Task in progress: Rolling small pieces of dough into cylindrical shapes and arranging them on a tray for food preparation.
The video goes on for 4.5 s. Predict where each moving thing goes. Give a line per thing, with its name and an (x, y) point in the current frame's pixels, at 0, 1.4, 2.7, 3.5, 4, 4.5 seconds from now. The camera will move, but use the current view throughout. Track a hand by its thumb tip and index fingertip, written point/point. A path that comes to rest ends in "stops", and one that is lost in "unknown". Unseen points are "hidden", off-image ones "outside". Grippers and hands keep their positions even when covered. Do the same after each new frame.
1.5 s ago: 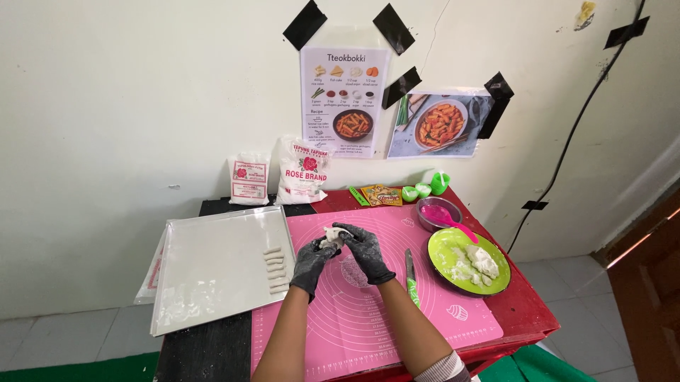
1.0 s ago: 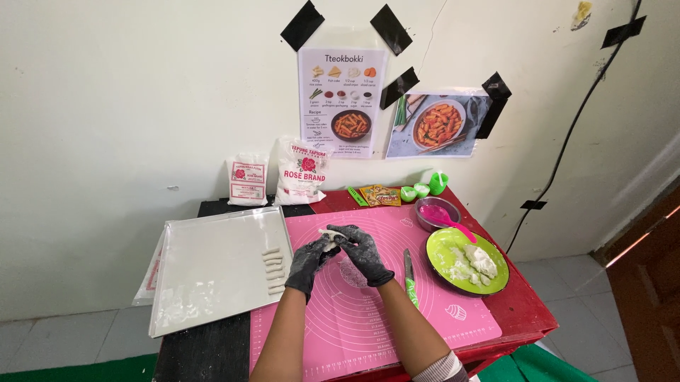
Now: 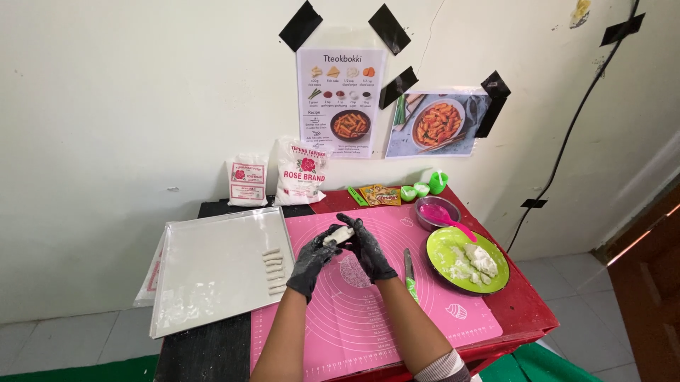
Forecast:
small white dough piece: (339, 236) (344, 246) (367, 247) (349, 243) (318, 245) (308, 249)
left hand: (339, 240)/(334, 229) (341, 246)/(309, 221) (349, 256)/(332, 228) (328, 246)/(329, 239) (305, 236)/(316, 236) (305, 228)/(314, 236)
right hand: (355, 218)/(338, 213) (348, 234)/(337, 230) (378, 216)/(368, 245) (360, 221)/(343, 228) (344, 225)/(325, 221) (344, 233)/(322, 224)

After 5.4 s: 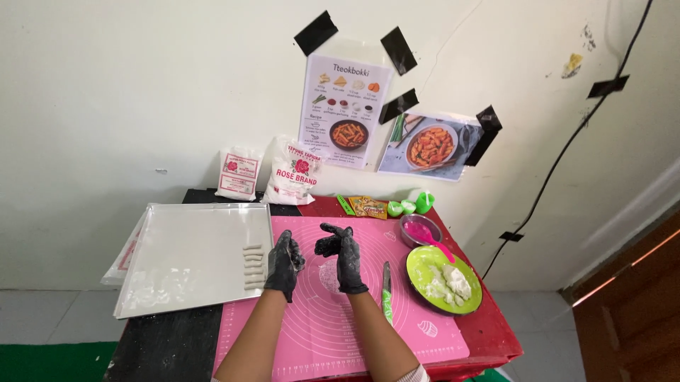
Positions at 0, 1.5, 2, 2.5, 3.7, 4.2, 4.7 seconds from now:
small white dough piece: (292, 253) (296, 258) (297, 254) (306, 261) (297, 254) (302, 254) (304, 255)
left hand: (288, 231)/(297, 241) (291, 229)/(308, 227) (281, 224)/(308, 221) (296, 218)/(327, 238) (279, 216)/(314, 214) (278, 207)/(319, 220) (284, 208)/(315, 230)
right hand: (349, 228)/(323, 223) (340, 233)/(319, 230) (302, 257)/(302, 244) (306, 252)/(302, 245) (307, 252)/(304, 251) (300, 253)/(303, 246) (301, 250)/(301, 246)

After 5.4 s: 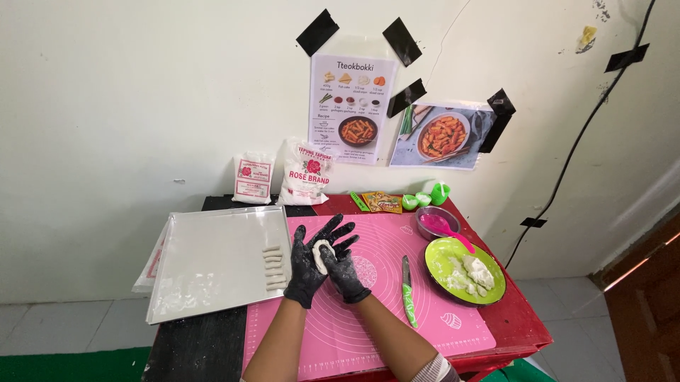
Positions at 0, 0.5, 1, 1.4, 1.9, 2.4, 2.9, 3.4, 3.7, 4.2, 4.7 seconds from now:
small white dough piece: (323, 256) (318, 256) (326, 257) (326, 258) (317, 255) (316, 251) (316, 250) (320, 255) (320, 255) (306, 252) (299, 254)
left hand: (302, 205)/(336, 226) (291, 208)/(337, 213) (319, 232)/(340, 219) (306, 227)/(339, 216) (284, 223)/(326, 211) (271, 211)/(316, 219) (274, 212)/(320, 218) (287, 215)/(329, 214) (284, 211)/(318, 224) (274, 232)/(304, 212) (257, 234)/(283, 232)
right hand: (322, 247)/(321, 245) (329, 242)/(324, 245) (317, 252)/(318, 244) (341, 251)/(355, 236) (331, 254)/(326, 249) (309, 260)/(315, 237) (309, 256)/(315, 239) (325, 245)/(323, 242) (322, 243)/(318, 243) (384, 209)/(382, 201) (453, 235)/(459, 238)

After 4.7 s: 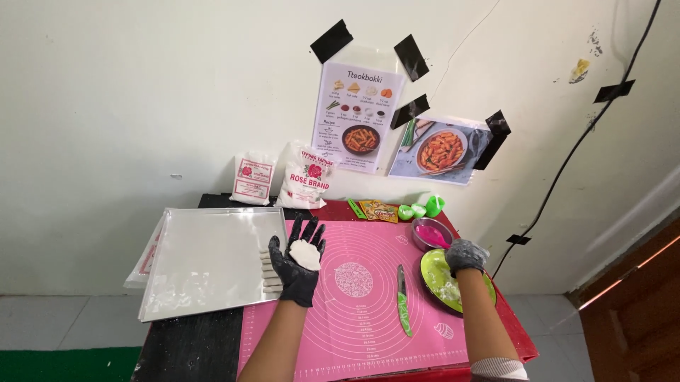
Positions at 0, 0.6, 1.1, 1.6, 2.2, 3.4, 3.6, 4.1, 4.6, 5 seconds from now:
pink plastic spoon: (437, 239) (452, 227) (398, 220) (325, 244) (333, 239) (366, 219) (414, 219) (437, 237) stops
left hand: (264, 232)/(291, 231) (263, 231)/(294, 241) (265, 233)/(294, 245) (276, 240)/(297, 220) (281, 238)/(305, 220) (273, 235)/(294, 221) (268, 233)/(288, 230) (267, 233)/(286, 238) (275, 232)/(291, 220) (272, 231)/(299, 225)
right hand: (449, 247)/(454, 250) (462, 241)/(465, 249) (423, 239)/(420, 235) (353, 265)/(347, 251) (359, 264)/(350, 249) (389, 253)/(388, 233) (417, 247)/(424, 231) (437, 250)/(443, 241) (432, 247)/(453, 235) (361, 233)/(359, 211)

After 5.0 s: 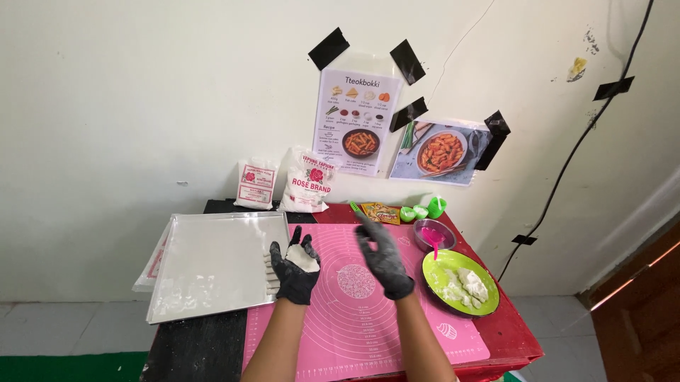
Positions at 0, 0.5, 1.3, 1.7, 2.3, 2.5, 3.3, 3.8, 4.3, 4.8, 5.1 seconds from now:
small white dough piece: (302, 258) (300, 250) (319, 254) (318, 258) (317, 261) (315, 263) (315, 262) (318, 256) (320, 252) (333, 251) (342, 255)
left hand: (274, 236)/(301, 229) (262, 229)/(299, 216) (299, 222)/(335, 215) (305, 229)/(337, 228) (307, 237)/(318, 248) (327, 242)/(330, 252) (308, 234)/(320, 231) (302, 230)/(326, 227) (298, 230)/(315, 225) (309, 230)/(328, 225) (313, 229)/(336, 226)
right hand: (361, 236)/(359, 214) (313, 262)/(329, 220) (324, 249)/(342, 215) (327, 246)/(331, 220) (325, 247)/(316, 236) (322, 251)/(313, 244) (354, 238)/(329, 227) (348, 235)/(335, 225) (325, 245)/(325, 229) (337, 238)/(332, 233) (346, 235)/(334, 241)

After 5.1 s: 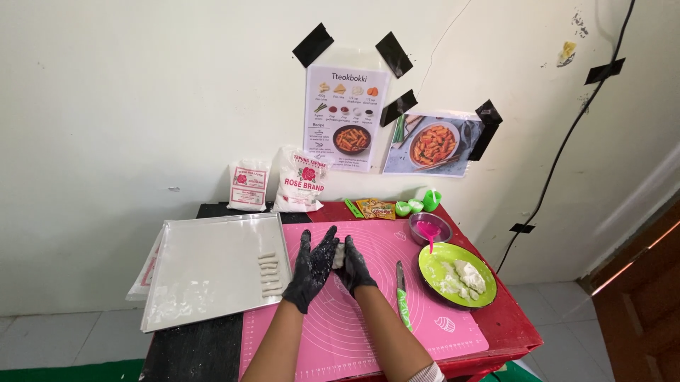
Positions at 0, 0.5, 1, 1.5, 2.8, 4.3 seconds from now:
small white dough piece: (339, 256) (348, 254) (347, 257) (334, 251) (306, 245) (316, 254)
left hand: (307, 231)/(331, 227) (290, 230)/(321, 225) (292, 230)/(322, 225) (297, 236)/(318, 235) (315, 239)/(305, 236) (316, 233)/(327, 245)
right hand: (342, 235)/(331, 242) (354, 233)/(339, 245) (355, 228)/(343, 247) (349, 232)/(333, 237) (354, 229)/(315, 232) (369, 229)/(341, 224)

